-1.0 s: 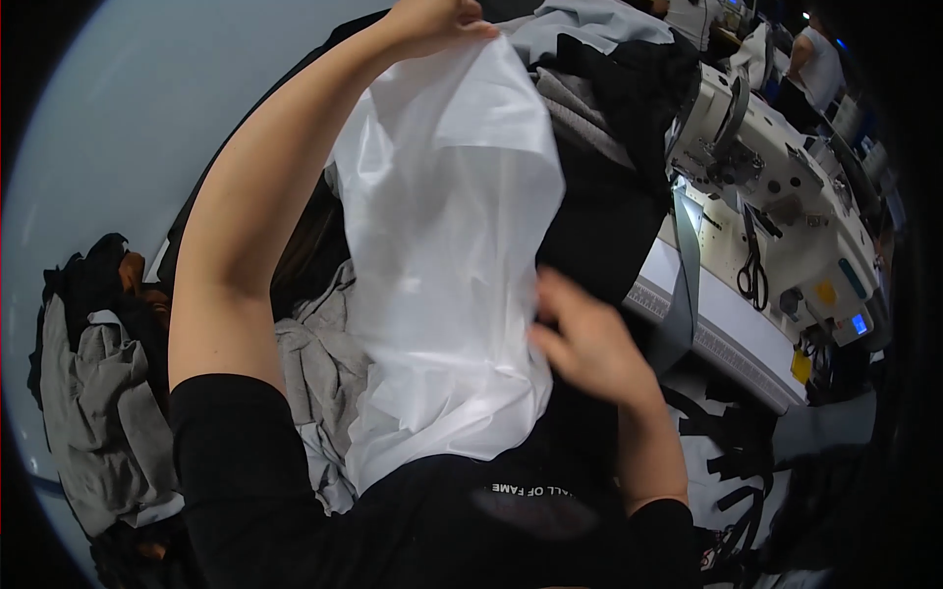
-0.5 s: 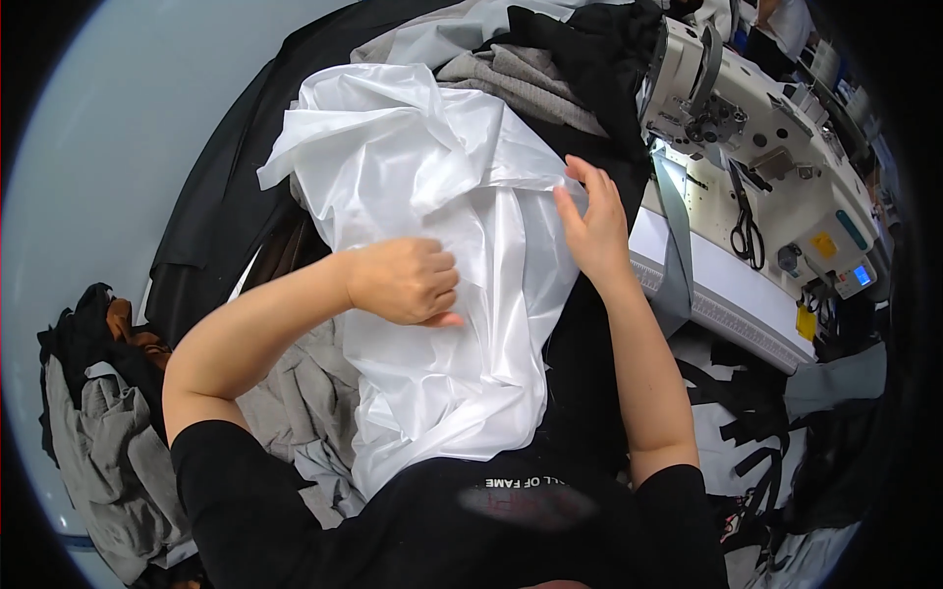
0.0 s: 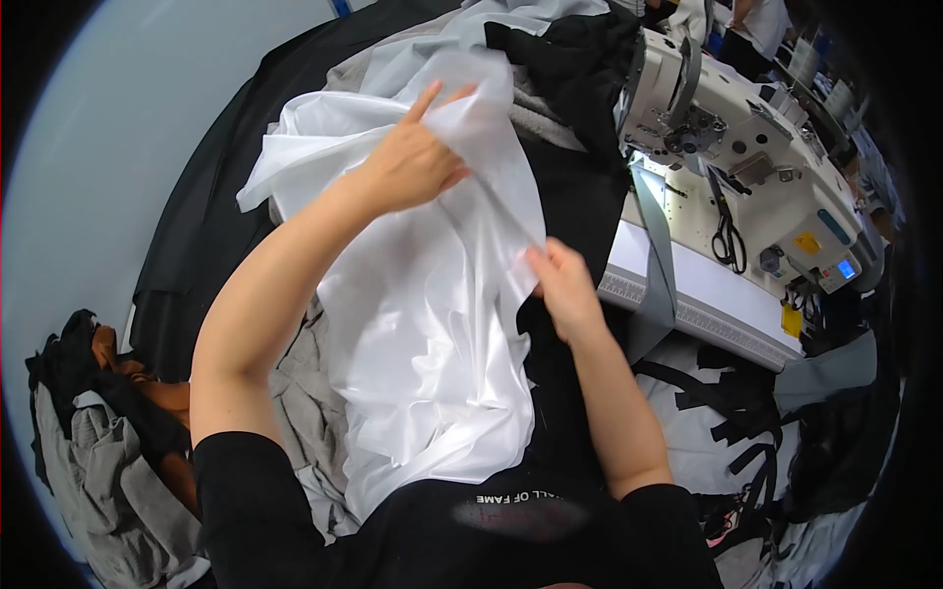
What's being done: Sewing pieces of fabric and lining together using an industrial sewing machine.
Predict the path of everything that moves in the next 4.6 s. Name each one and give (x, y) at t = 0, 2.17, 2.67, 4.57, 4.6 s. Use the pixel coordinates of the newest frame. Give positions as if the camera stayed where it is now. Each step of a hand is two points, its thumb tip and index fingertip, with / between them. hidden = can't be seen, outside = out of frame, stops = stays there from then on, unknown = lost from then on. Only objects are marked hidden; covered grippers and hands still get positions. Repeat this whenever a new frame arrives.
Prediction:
white satin lining: (427, 280) (254, 372) (405, 328) (398, 331) (393, 329)
black and gray garment: (560, 118) (560, 118) (560, 118) (438, 156) (432, 152)
left hand: (455, 164)/(478, 145) outside (561, 375)/(563, 364) (335, 141)/(349, 121) (351, 107)/(358, 88)
right hand: (525, 253)/(515, 258) (329, 396)/(329, 367) (546, 253)/(547, 227) (635, 239)/(638, 235) (630, 232)/(637, 226)

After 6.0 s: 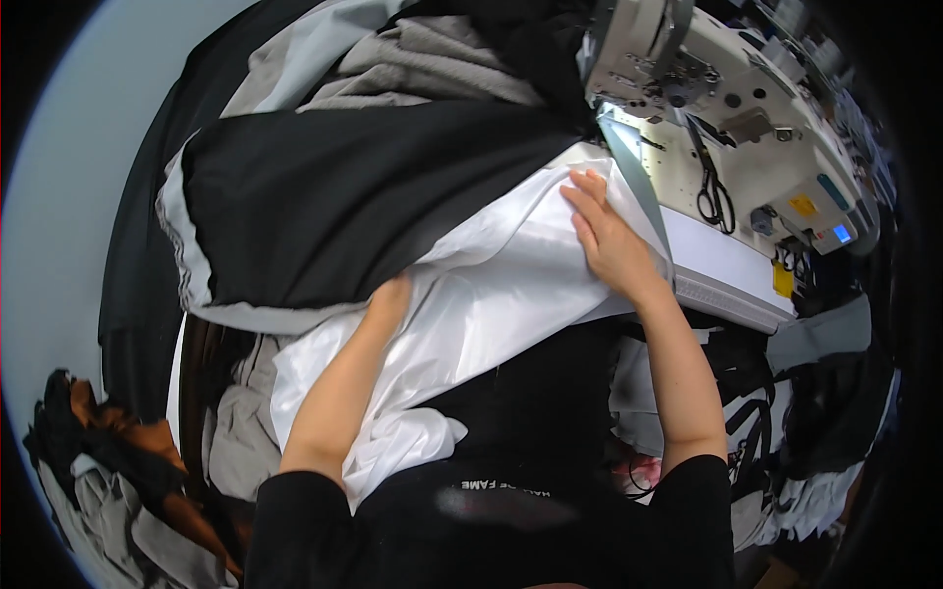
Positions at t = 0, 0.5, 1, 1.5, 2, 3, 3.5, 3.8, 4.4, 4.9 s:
white satin lining: (457, 309) (402, 222) (405, 228) (417, 230) (417, 226) (394, 226) (428, 291) (433, 294) (447, 310) (446, 321)
black and gray garment: (368, 169) (425, 42) (439, 38) (441, 30) (449, 36) (419, 46) (405, 118) (399, 129) (422, 137) (428, 140)
left hand: (427, 258)/(424, 244) (335, 54)/(330, 49) (465, 151)/(452, 111) (535, 87)/(508, 81) (552, 127)/(551, 126) (382, 59)/(371, 56) (470, 198)/(446, 169) (532, 143)/(516, 121) (561, 215)/(553, 204) (565, 217)/(566, 205)
right hand: (574, 220)/(564, 189) (511, 194)/(521, 148) (536, 169)/(530, 141) (574, 180)/(578, 148) (560, 191)/(572, 154) (563, 205)/(565, 161) (566, 197)/(571, 158) (567, 196)/(572, 158) (595, 189)/(601, 151) (607, 178)/(604, 144)

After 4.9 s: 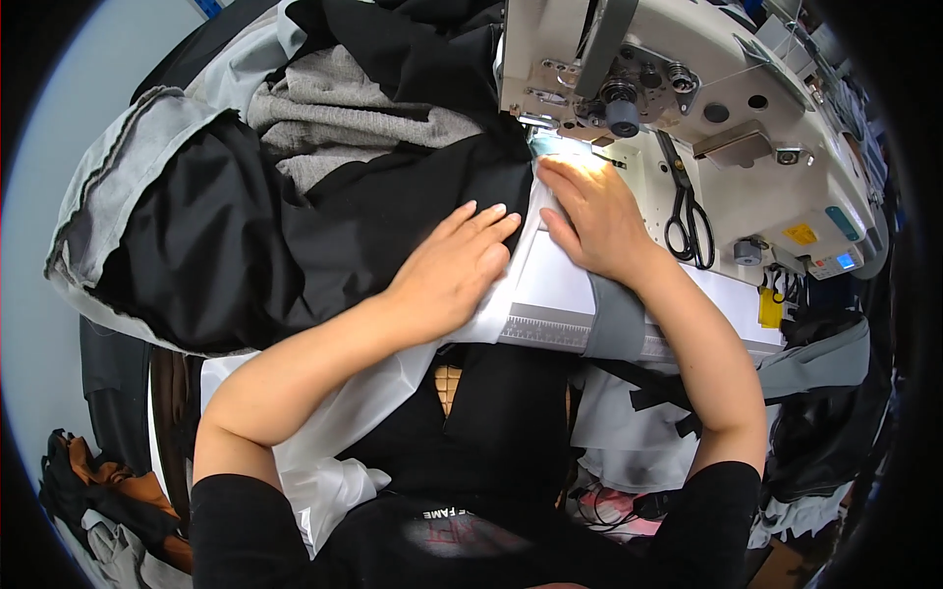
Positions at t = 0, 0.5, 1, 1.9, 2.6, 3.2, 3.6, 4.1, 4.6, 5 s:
white satin lining: (376, 390) (374, 367) (367, 367) (382, 363) (398, 356) (379, 368) (341, 331) (331, 336) (356, 332) (338, 362)
black and gray garment: (332, 199) (323, 197) (324, 178) (337, 199) (318, 189) (316, 189) (329, 120) (318, 118) (338, 115) (332, 121)
long gray fabric strip: (616, 302) (616, 302) (616, 302) (616, 282) (638, 265) (593, 265) stops
left hand: (497, 269)/(495, 258) (472, 153)/(462, 136) (468, 197)/(460, 171) (503, 228)/(499, 219) (504, 196)/(512, 189) (377, 285)/(363, 231) (334, 182)/(342, 140) (298, 119)/(292, 64) (283, 133)/(300, 96) (264, 61)/(268, 61)
right hand: (550, 213)/(544, 171) (545, 240)/(522, 216) (543, 241)/(524, 219) (579, 189)/(571, 172) (617, 145)/(615, 131) (465, 391)/(475, 352) (386, 354)/(383, 330) (460, 398)/(429, 364) (478, 417)/(488, 401) (391, 355)/(364, 302)

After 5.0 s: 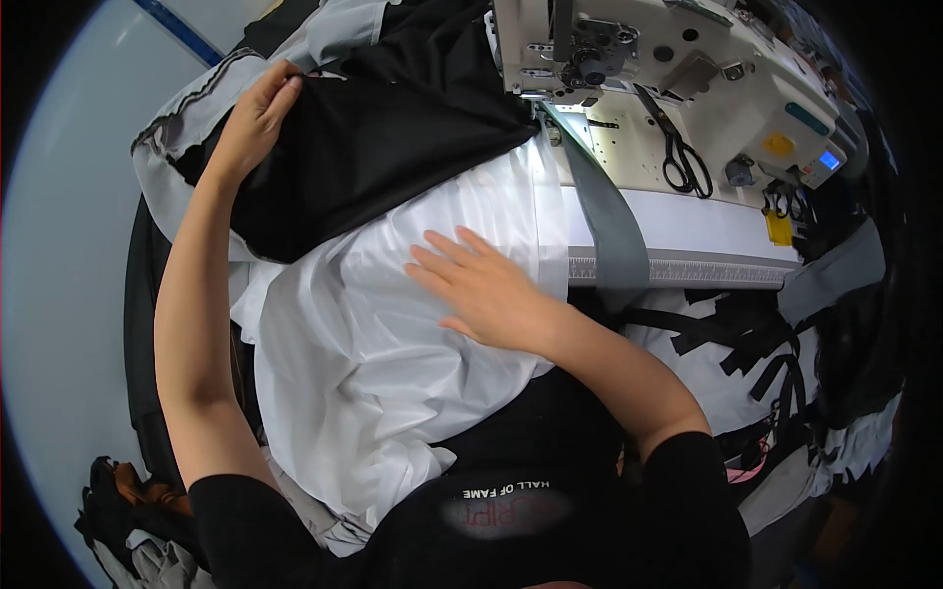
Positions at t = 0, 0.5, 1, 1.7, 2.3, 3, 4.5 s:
white satin lining: (398, 324) (375, 407) (405, 413) (388, 468) (357, 425) (370, 422) (386, 434)
black and gray garment: (361, 133) (375, 194) (391, 224) (406, 250) (383, 204) (403, 177) (414, 222)
left hand: (304, 80)/(305, 81) (447, 340)/(422, 308) (433, 348)/(443, 339) (477, 387)/(488, 377) (364, 86)/(357, 66) (330, 18)/(335, 6) (500, 341)/(497, 325)
right hand: (443, 321)/(415, 271) (410, 372)/(405, 361) (499, 338)/(489, 336) (538, 333)/(532, 322) (524, 334)/(509, 323) (514, 331)/(499, 322) (515, 348)/(521, 344)

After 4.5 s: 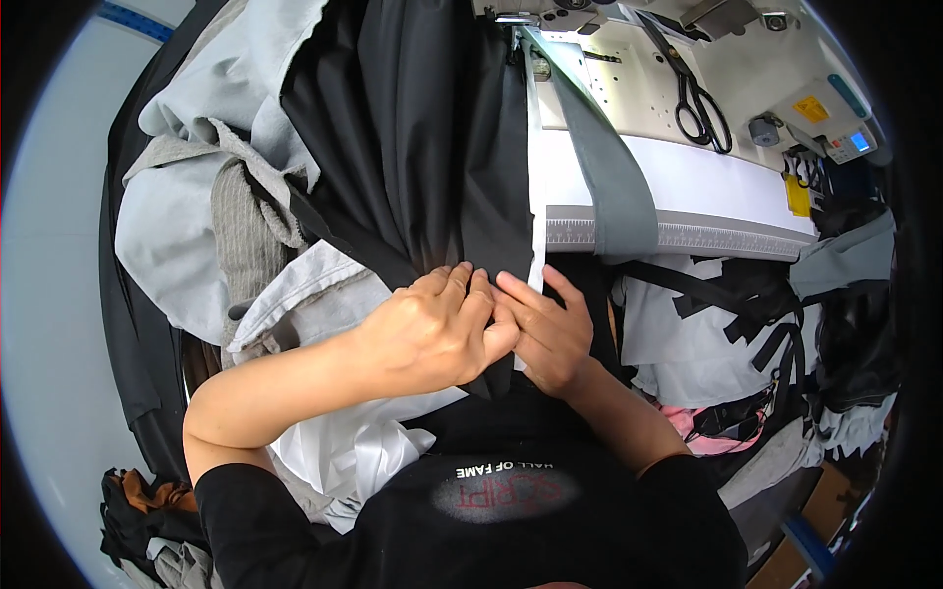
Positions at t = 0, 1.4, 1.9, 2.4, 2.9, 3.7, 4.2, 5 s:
white satin lining: (361, 434) (366, 376) (432, 325) (454, 318) (392, 351) (359, 317) (358, 304) (376, 440)
black and gray garment: (368, 184) (383, 146) (371, 142) (378, 104) (351, 66) (312, 99) (306, 76) (337, 227)
left hand: (481, 323)/(477, 306) (477, 88)/(490, 87) (461, 16)/(466, 18) (491, 17)/(497, 3) (431, 198)/(421, 131) (276, 126)/(269, 112) (286, 80)/(293, 68) (374, 446)/(362, 414)
right hand: (500, 327)/(507, 322) (537, 200)/(521, 184) (528, 136)/(511, 113) (531, 144)/(514, 118) (516, 171)/(506, 120) (519, 356)/(494, 344) (463, 349)/(454, 340) (450, 385)/(442, 380)

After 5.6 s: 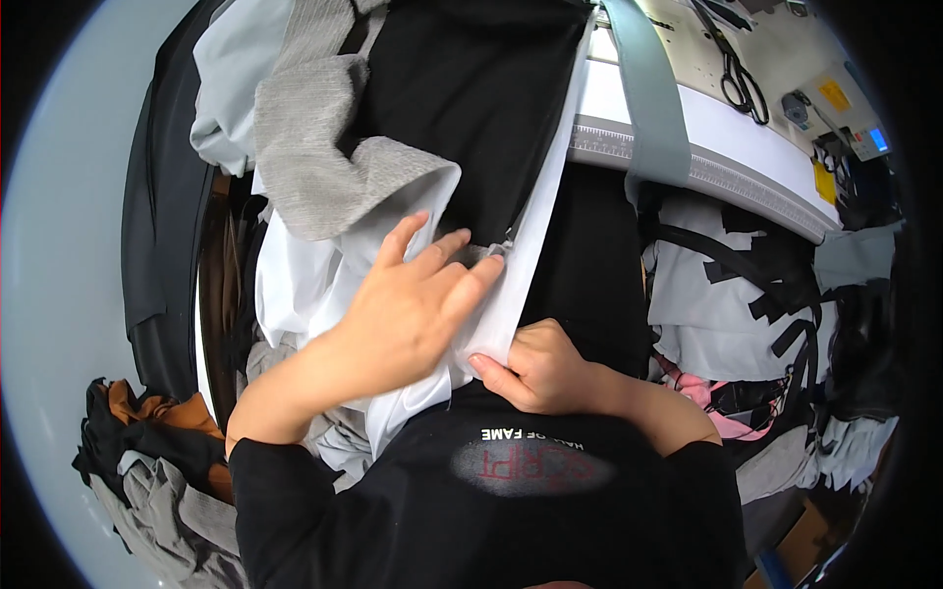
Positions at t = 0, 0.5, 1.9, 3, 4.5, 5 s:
white satin lining: (398, 390) (446, 276) (311, 328) (340, 306) (302, 347) (319, 311)
black and gray garment: (398, 133) (398, 113) (414, 155) (410, 148) (394, 104) (441, 127)
large black-handled scissors: (734, 71) (734, 71) (610, 359) (735, 273) (715, 21) (715, 21)
left hand: (460, 302)/(494, 254) (440, 324)/(412, 308) (434, 324)/(430, 308) (451, 340)/(451, 318) (147, 282)/(138, 277) (425, 306)/(419, 301)
right hand: (472, 362)/(498, 370) (453, 373)/(460, 366) (660, 448)/(644, 411) (742, 368)/(752, 344) (753, 42)/(759, 2) (514, 286)/(518, 276)

